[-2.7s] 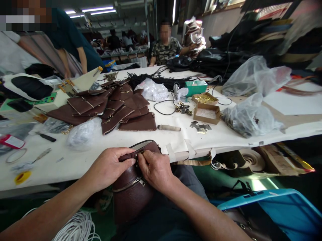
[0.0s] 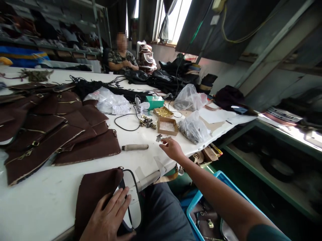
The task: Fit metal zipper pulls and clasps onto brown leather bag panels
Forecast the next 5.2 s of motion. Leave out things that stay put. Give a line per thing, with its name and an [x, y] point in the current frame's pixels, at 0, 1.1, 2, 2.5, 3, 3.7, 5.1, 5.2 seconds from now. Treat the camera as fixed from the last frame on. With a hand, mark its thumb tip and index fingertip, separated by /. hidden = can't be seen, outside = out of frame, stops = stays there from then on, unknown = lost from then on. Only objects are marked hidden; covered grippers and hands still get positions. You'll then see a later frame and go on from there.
brown leather zippered bag panel: [105, 199] [102, 200] [102, 197] [103, 198] [101, 198] [102, 199] [134, 211] [140, 219]
small metal backing plate: [160, 139] [130, 196] [131, 195] [131, 195] [130, 196] [129, 196] [137, 206] [141, 209]
hand tool with wrapped handle: [135, 147] [135, 147] [135, 147] [134, 144] [129, 174] [141, 188] [156, 186] [157, 186]
left hand: [138, 228]/[133, 197] [134, 228]/[129, 194] [133, 229]/[131, 198] [133, 230]/[131, 198] [133, 231]/[131, 198] [132, 229]/[129, 195] [136, 222]/[130, 219] [135, 219]/[129, 203]
right hand: [160, 146]/[160, 143] [130, 193]/[131, 192] [133, 172]/[130, 168] [131, 147]/[130, 142] [117, 166]/[127, 171] [125, 186]/[132, 193] unknown

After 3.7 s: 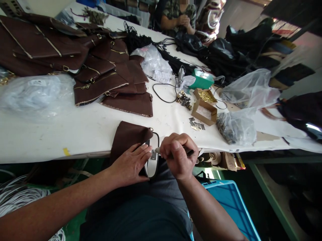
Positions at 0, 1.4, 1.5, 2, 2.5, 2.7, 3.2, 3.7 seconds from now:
brown leather zippered bag panel: [133, 145] [166, 166] [171, 173] [177, 173] [164, 175] [163, 170] [165, 168] [164, 167]
small metal backing plate: [153, 155] [169, 163] [174, 167] [152, 166] [151, 155] [150, 151] [150, 153] hidden
hand tool with wrapped handle: [174, 152] [192, 162] [193, 162] [166, 154] [170, 145] [167, 141] [163, 139] [162, 140]
left hand: [150, 177]/[154, 154] [166, 174]/[160, 169] [167, 171]/[166, 157] [161, 169]/[158, 173] [154, 157]/[155, 162] [154, 155]/[155, 160] [155, 155]/[155, 161] [155, 154]/[155, 159]

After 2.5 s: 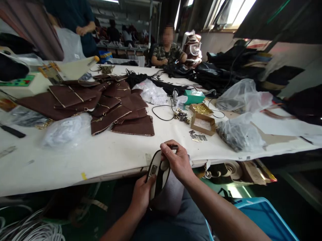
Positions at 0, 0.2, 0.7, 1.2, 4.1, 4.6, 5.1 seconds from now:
brown leather zippered bag panel: [167, 187] [166, 184] [168, 182] [167, 180] [151, 157] [148, 165] [145, 174]
hand tool with wrapped handle: [167, 157] [166, 156] [163, 157] [163, 159] [173, 140] stops
left hand: [157, 172]/[159, 177] [157, 170]/[159, 175] [159, 170]/[160, 177] [158, 169]/[159, 175] [143, 156]/[141, 158] unknown

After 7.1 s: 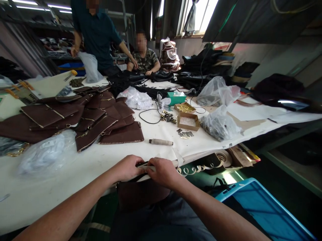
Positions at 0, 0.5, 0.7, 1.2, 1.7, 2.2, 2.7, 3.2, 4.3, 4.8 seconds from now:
brown leather zippered bag panel: [142, 187] [144, 190] [143, 183] [146, 176] [147, 172] [153, 180] [157, 185] [166, 193] [175, 202] [231, 189]
left hand: [147, 171]/[146, 170] [148, 171]/[144, 170] [148, 171]/[145, 169] [151, 170]/[147, 169] [152, 170]/[149, 170] [156, 172]/[154, 175] [153, 171]/[150, 171] [159, 179]/[154, 177] [171, 187]/[167, 182] unknown
right hand: [147, 168]/[148, 168] [150, 168]/[152, 168] [152, 168]/[153, 168] [153, 170]/[154, 168] [152, 171]/[152, 171] [159, 181]/[160, 179] [200, 163]/[200, 171] [203, 156]/[203, 164] [202, 199]/[206, 199] [278, 207]/[271, 210]

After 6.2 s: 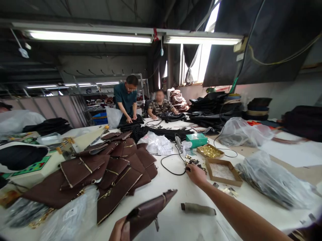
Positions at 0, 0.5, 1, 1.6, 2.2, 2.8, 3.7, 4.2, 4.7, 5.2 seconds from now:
brown leather zippered bag panel: [151, 217] [152, 228] [152, 228] [152, 228] [152, 228] [152, 228] [152, 228] [152, 228] [156, 230] [153, 238]
gold metal clasp: [188, 168] [187, 181] [182, 237] [169, 219] [168, 221] [168, 227] outside outside outside outside
right hand: [187, 170]/[185, 170] [188, 179]/[186, 184] [185, 231]/[179, 237] [173, 219]/[166, 220] [174, 225]/[165, 222] [170, 240]/[166, 224] outside outside outside outside

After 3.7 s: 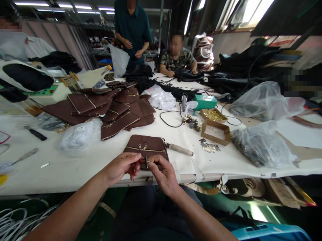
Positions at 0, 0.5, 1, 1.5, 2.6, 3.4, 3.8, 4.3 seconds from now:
brown leather zippered bag panel: [145, 151] [145, 151] [144, 153] [142, 157] [136, 178] [143, 176] [143, 177] [144, 179]
gold metal clasp: [146, 162] [147, 164] [150, 159] [150, 161] [149, 162] [146, 169] [147, 172] [149, 174]
left hand: [142, 155]/[144, 163] [145, 169]/[147, 167] [133, 150]/[130, 140] [146, 143]/[146, 137] [134, 170]/[137, 161] [136, 175]/[146, 158] [137, 176]/[149, 160] [139, 178]/[149, 164]
right hand: [150, 163]/[149, 166] [148, 167]/[150, 168] [150, 161]/[151, 164] [151, 164]/[151, 166] [149, 167]/[150, 168] [146, 173]/[147, 176] [147, 176]/[148, 179] [149, 179]/[152, 184]

